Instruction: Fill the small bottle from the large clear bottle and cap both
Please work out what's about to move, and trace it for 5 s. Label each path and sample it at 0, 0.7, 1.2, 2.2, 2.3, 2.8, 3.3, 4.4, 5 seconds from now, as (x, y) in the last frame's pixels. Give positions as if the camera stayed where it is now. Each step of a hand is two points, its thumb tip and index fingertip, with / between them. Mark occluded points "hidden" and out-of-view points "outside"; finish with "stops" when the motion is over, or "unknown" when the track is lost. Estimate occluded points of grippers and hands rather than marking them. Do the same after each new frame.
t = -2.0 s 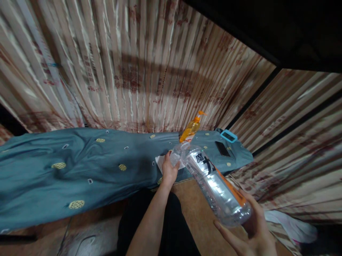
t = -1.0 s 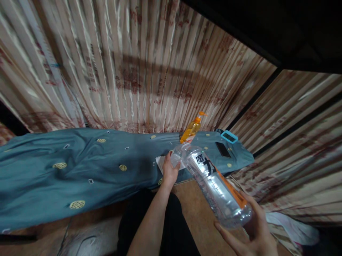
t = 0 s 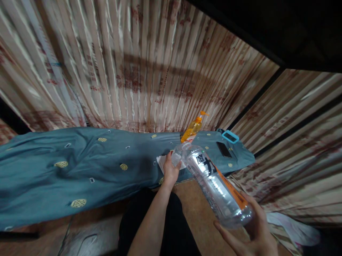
right hand: (218, 218)/(242, 194) (217, 217)/(242, 191) (216, 217)/(237, 192) (213, 211)/(232, 190) (214, 210)/(234, 190) (220, 207)/(237, 192) (220, 208)/(239, 191) (221, 210)/(241, 192) (220, 212)/(241, 192)

